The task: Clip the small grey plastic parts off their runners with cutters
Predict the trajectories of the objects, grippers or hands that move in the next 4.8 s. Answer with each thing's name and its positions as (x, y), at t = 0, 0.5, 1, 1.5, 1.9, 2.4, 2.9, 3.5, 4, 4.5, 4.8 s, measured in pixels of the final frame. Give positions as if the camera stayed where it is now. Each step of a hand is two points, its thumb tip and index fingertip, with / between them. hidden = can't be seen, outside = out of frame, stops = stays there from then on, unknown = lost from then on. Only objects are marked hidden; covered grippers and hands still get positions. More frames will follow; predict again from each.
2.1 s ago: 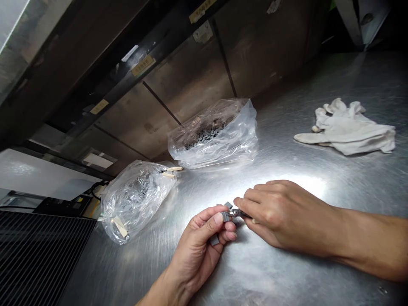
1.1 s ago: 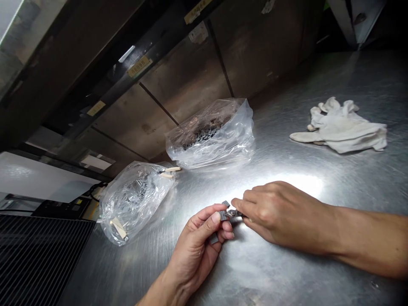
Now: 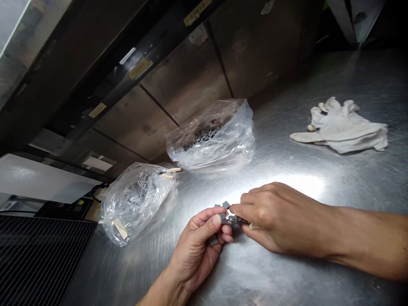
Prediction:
small metal cutters: (238, 219) (238, 219) (242, 217) (241, 218) (241, 219) (241, 208) (245, 212) (244, 214) (247, 187) (241, 183) (239, 183)
handful of small grey plastic parts: (222, 220) (223, 220) (224, 218) (225, 219) (225, 219) (225, 218) (225, 217) (227, 218) (220, 217) (203, 218) (186, 187)
left hand: (224, 217)/(224, 212) (224, 217)/(224, 212) (223, 215)/(226, 210) (224, 216)/(226, 210) (223, 216)/(226, 210) (224, 216)/(226, 209) (228, 219)/(225, 208) (230, 222)/(228, 213) (224, 217)/(223, 210) (208, 206)/(210, 209) (196, 166)/(195, 184)
right hand: (244, 220)/(242, 222) (245, 217)/(243, 220) (247, 219)/(248, 220) (248, 219)/(247, 219) (250, 218)/(248, 220) (249, 210)/(250, 214) (251, 216)/(256, 219) (249, 217)/(253, 219) (250, 192)/(252, 194) (247, 187)/(248, 187) (246, 188)/(245, 187)

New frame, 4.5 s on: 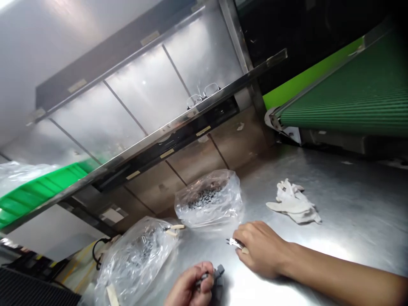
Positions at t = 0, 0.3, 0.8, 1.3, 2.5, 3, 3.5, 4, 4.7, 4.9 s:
small metal cutters: (236, 244) (234, 244) (234, 245) (232, 237) (241, 229) (241, 234) (236, 221) (235, 242) (238, 258) (238, 259)
handful of small grey plastic parts: (203, 278) (192, 244) hidden hidden hidden hidden hidden hidden hidden hidden
small grey ribbed plastic part: hidden hidden hidden hidden hidden hidden (218, 248) (218, 259) (226, 264) (227, 263)
left hand: (207, 264)/(209, 270) (200, 227)/(198, 242) (201, 171)/(198, 172) (232, 236)/(231, 252) outside (224, 267)/(228, 269) (217, 253)/(216, 242) (216, 262)/(216, 251) (227, 266)/(227, 257) (227, 266)/(227, 257)
right hand: (240, 249)/(242, 249) (239, 250)/(240, 250) (238, 253)/(239, 249) (235, 242)/(226, 218) (243, 234)/(246, 228) (244, 243)/(244, 231) (227, 230)/(234, 232) (232, 252)/(224, 239) (239, 258)/(238, 257) (239, 259)/(241, 259)

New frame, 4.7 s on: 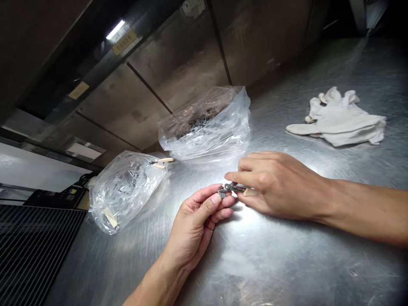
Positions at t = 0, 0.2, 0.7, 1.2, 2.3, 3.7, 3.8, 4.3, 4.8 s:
small metal cutters: (236, 187) (236, 188) (234, 189) (234, 189) (235, 173) (233, 190) stops
left hand: (222, 196)/(222, 187) (223, 196)/(223, 187) (223, 196)/(224, 188) (223, 195)/(224, 187) (222, 195)/(221, 184) (217, 188)/(222, 189) (218, 188)/(224, 189) (218, 189)/(223, 190) (221, 193)/(224, 194)
right hand: (238, 188)/(235, 186) (237, 189)/(239, 188) (237, 192)/(240, 190) (237, 191)/(241, 192) (241, 176)/(244, 179) (237, 190)/(243, 192) (238, 190)/(244, 192) (237, 190)/(245, 193) (240, 188)/(243, 192)

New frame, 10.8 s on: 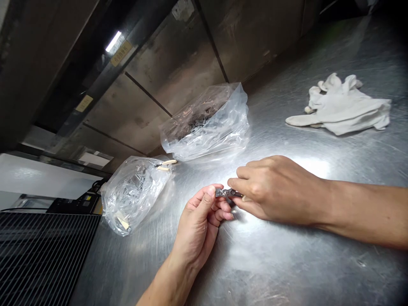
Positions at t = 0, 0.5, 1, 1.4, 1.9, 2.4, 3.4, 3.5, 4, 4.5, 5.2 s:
small metal cutters: (234, 193) (233, 194) (233, 184) (235, 182) (238, 177) (239, 179) (243, 179) (242, 178) (242, 189) (241, 192) (240, 194)
small grey ribbed plastic part: (218, 193) (218, 193) (217, 190) (216, 190) (194, 191) (181, 196) (202, 193) (209, 193) (221, 197) (223, 199) (224, 199)
left hand: (219, 187)/(224, 188) (219, 186)/(225, 190) (217, 186)/(223, 190) (217, 186)/(222, 188) (193, 188)/(193, 184) (180, 189)/(180, 180) (205, 193)/(208, 186) (211, 194)/(213, 189) (230, 200)/(228, 193) (230, 202)/(229, 193) (233, 203)/(230, 195)
right hand: (236, 194)/(241, 192) (237, 194)/(242, 194) (235, 187)/(244, 188) (238, 185)/(248, 186) (238, 179)/(246, 178) (237, 183)/(246, 180) (239, 184)/(238, 175) (238, 185)/(237, 175) (240, 191)/(249, 189) (243, 192)/(252, 192) (244, 192)/(252, 194)

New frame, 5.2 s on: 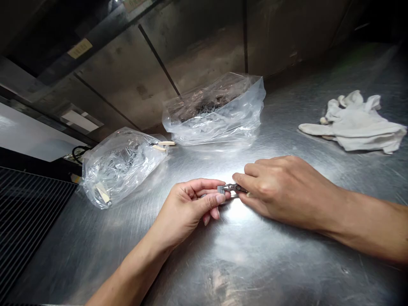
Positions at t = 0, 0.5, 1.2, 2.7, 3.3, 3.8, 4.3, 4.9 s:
right hand: (242, 187)/(249, 190) (244, 187)/(249, 191) (240, 187)/(246, 191) (245, 189)/(247, 191) (248, 190)/(249, 195) stops

